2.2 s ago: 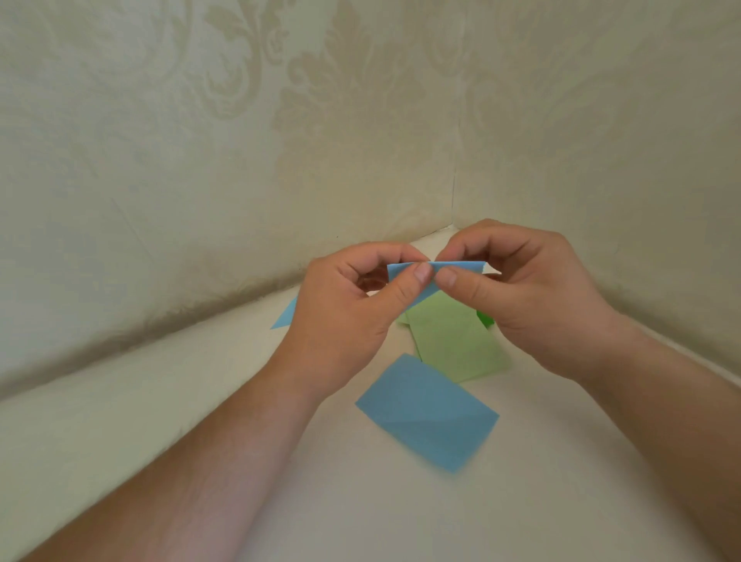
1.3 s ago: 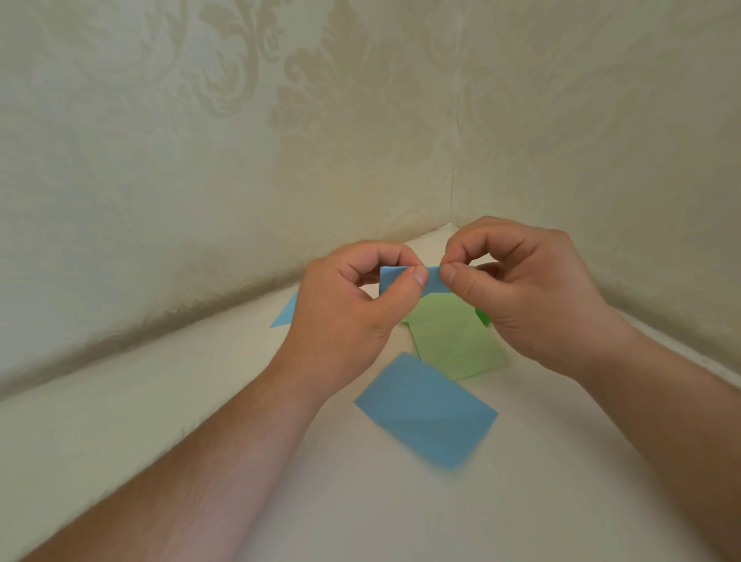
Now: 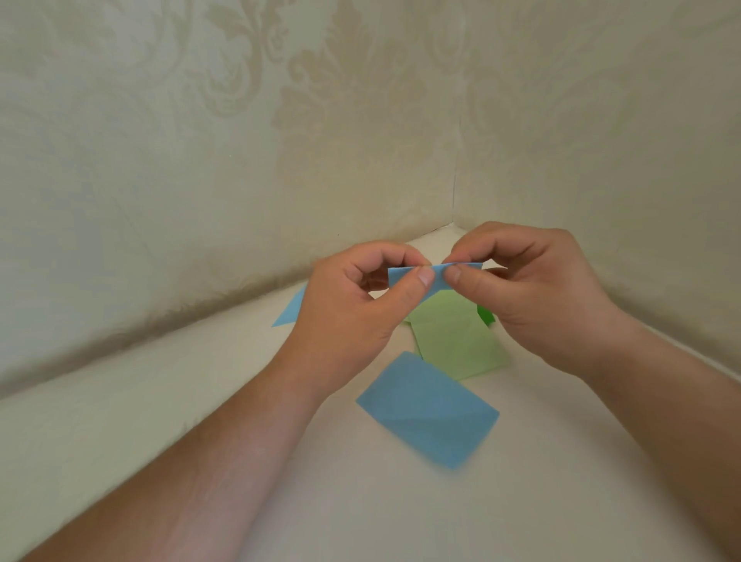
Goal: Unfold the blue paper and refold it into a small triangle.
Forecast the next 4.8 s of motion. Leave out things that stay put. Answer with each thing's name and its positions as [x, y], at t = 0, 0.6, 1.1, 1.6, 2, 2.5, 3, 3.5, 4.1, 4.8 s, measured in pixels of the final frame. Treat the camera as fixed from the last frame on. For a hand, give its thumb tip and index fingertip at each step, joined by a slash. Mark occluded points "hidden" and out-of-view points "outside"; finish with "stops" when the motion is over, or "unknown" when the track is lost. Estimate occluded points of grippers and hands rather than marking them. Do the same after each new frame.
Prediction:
left hand: [429, 271]/[433, 272] [413, 258]/[421, 255] [402, 256]/[411, 254] [422, 279]/[431, 284] [418, 284]/[425, 292] [408, 268]/[416, 279] [403, 267]/[407, 266] [397, 273]/[395, 246] [401, 276]/[422, 239] [409, 289]/[432, 252]
right hand: [453, 267]/[454, 271] [459, 260]/[465, 262] [459, 263]/[465, 266] [442, 277]/[438, 279] [440, 280]/[439, 287] [445, 272]/[445, 282] [457, 261]/[463, 271] [453, 268]/[463, 279] [442, 261]/[422, 258] [443, 282]/[423, 239]

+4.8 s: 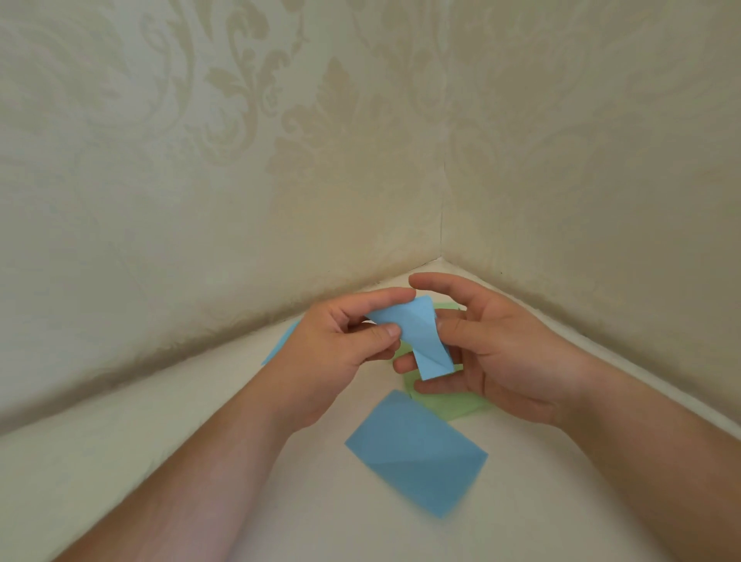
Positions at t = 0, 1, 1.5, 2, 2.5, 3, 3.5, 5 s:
light blue folded paper: [419, 330] [421, 354] [402, 335] [420, 311] [420, 305] [413, 300] [418, 286] [417, 278]
left hand: [396, 329]/[417, 294] [396, 340]/[390, 324] [375, 298]/[386, 294] [402, 311]/[421, 268] [403, 317]/[417, 293] [388, 319]/[405, 298] [393, 319]/[408, 298] [402, 319]/[405, 297]
right hand: [428, 322]/[409, 281] [412, 333]/[430, 317] [409, 341]/[409, 325] [426, 311]/[430, 308] [420, 318]/[424, 317] [435, 343]/[408, 319] [427, 334]/[423, 317] [435, 297]/[458, 281]

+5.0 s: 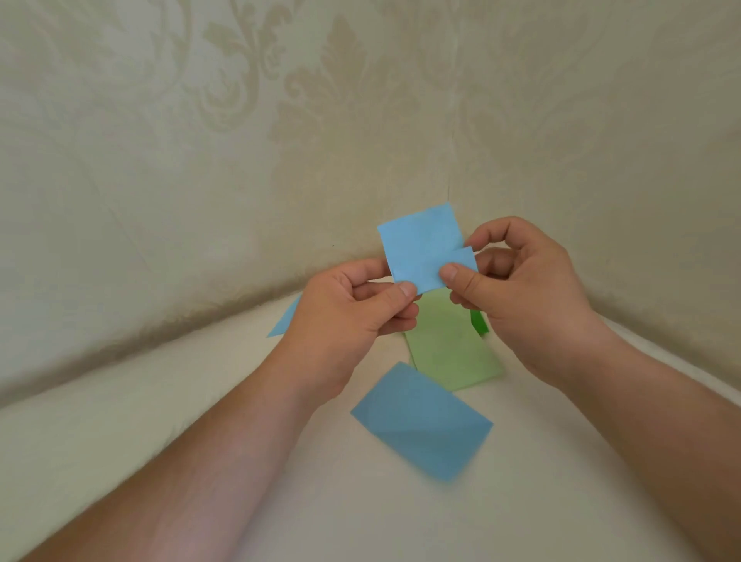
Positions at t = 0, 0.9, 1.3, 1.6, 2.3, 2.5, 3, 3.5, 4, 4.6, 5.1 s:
light blue folded paper: [425, 248] [427, 248] [424, 248] [427, 247] [419, 254] [417, 253] [409, 254] [418, 243] [416, 248] [423, 241] [438, 250]
left hand: [409, 290]/[412, 268] [415, 295]/[424, 280] [414, 295]/[421, 282] [413, 294]/[421, 281] [419, 297]/[425, 314] [423, 296]/[434, 303] [413, 295]/[412, 313] [406, 288]/[408, 302] [398, 297]/[403, 313] [408, 292]/[409, 310] [413, 302]/[407, 322]
right hand: [443, 268]/[467, 251] [441, 269]/[470, 230] [439, 268]/[460, 237] [423, 291]/[417, 292] [433, 295]/[437, 305] [428, 296]/[429, 305] [431, 290]/[455, 305] [445, 276]/[461, 294] [445, 275]/[462, 294] [444, 278]/[447, 290] [428, 295]/[431, 302]

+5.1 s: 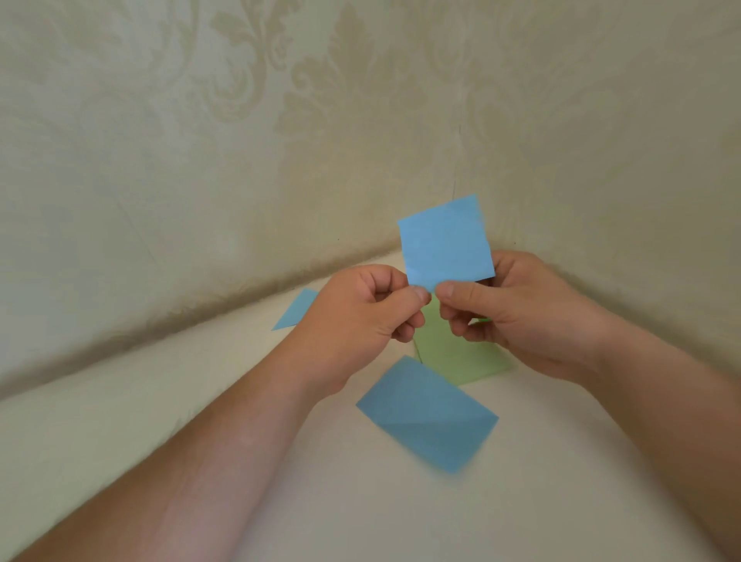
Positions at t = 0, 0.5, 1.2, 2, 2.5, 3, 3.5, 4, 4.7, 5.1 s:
light blue folded paper: [446, 243] [411, 281] [410, 312] [408, 320] [412, 326] [413, 324] [409, 320] [419, 318] [410, 311] [414, 315]
left hand: [419, 295]/[413, 315] [386, 279]/[403, 259] [409, 281]/[412, 275] [419, 288]/[412, 263] [423, 296]/[417, 271] [416, 314]/[423, 266] [410, 304]/[421, 288] [423, 298]/[428, 280] [420, 292]/[418, 265] [427, 292]/[425, 276]
right hand: [435, 288]/[438, 295] [438, 289]/[429, 266] [435, 310]/[423, 262] [429, 328]/[423, 308] [425, 313]/[431, 304] [438, 306]/[436, 301] [429, 313]/[430, 309] [434, 299]/[448, 283] [444, 286]/[443, 274] [444, 280]/[446, 276]

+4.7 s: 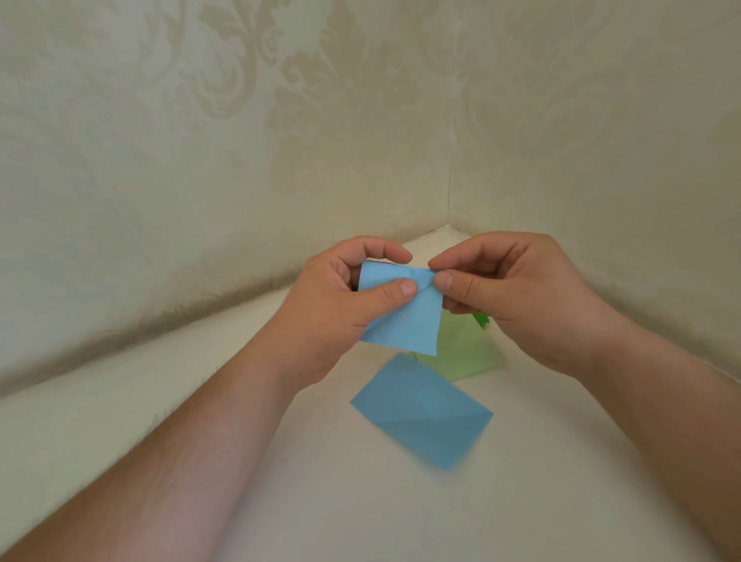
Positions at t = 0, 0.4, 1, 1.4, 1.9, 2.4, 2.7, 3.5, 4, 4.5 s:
light blue folded paper: [403, 307] [408, 311] [409, 314] [406, 313] [409, 313] [417, 313] [422, 312] [420, 308] [415, 316] [416, 315]
left hand: [414, 288]/[411, 261] [420, 288]/[418, 272] [418, 288]/[415, 272] [420, 288]/[414, 273] [418, 287]/[413, 271] [420, 289]/[414, 254] [421, 288]/[416, 267] [418, 284]/[422, 285] [417, 291]/[415, 294] [417, 288]/[416, 290]
right hand: [438, 282]/[436, 270] [438, 276]/[439, 272] [427, 286]/[426, 281] [434, 279]/[431, 292] [436, 278]/[435, 289] [435, 281]/[432, 297] [435, 287]/[434, 298] [428, 297]/[410, 293] [437, 276]/[437, 285] [438, 274]/[431, 284]

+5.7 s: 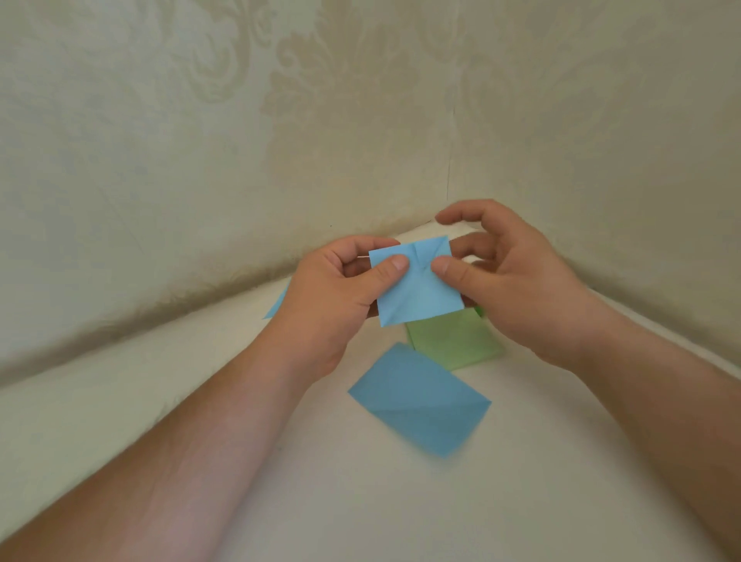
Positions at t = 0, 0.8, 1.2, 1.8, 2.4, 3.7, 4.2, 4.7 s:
light blue folded paper: [417, 280] [414, 278] [415, 273] [417, 285] [415, 286] [414, 273] [414, 270] [420, 265]
left hand: [397, 263]/[398, 250] [408, 253]/[412, 256] [395, 247]/[414, 256] [416, 265]/[421, 253] [400, 270]/[408, 266] [393, 255]/[397, 262] [386, 250]/[389, 252] [404, 258]/[397, 271]
right hand: [437, 257]/[436, 227] [427, 273]/[430, 269] [429, 266]/[432, 250] [424, 273]/[430, 263] [438, 265]/[437, 272] [434, 260]/[444, 272] [440, 253]/[449, 265] [431, 256]/[436, 251]

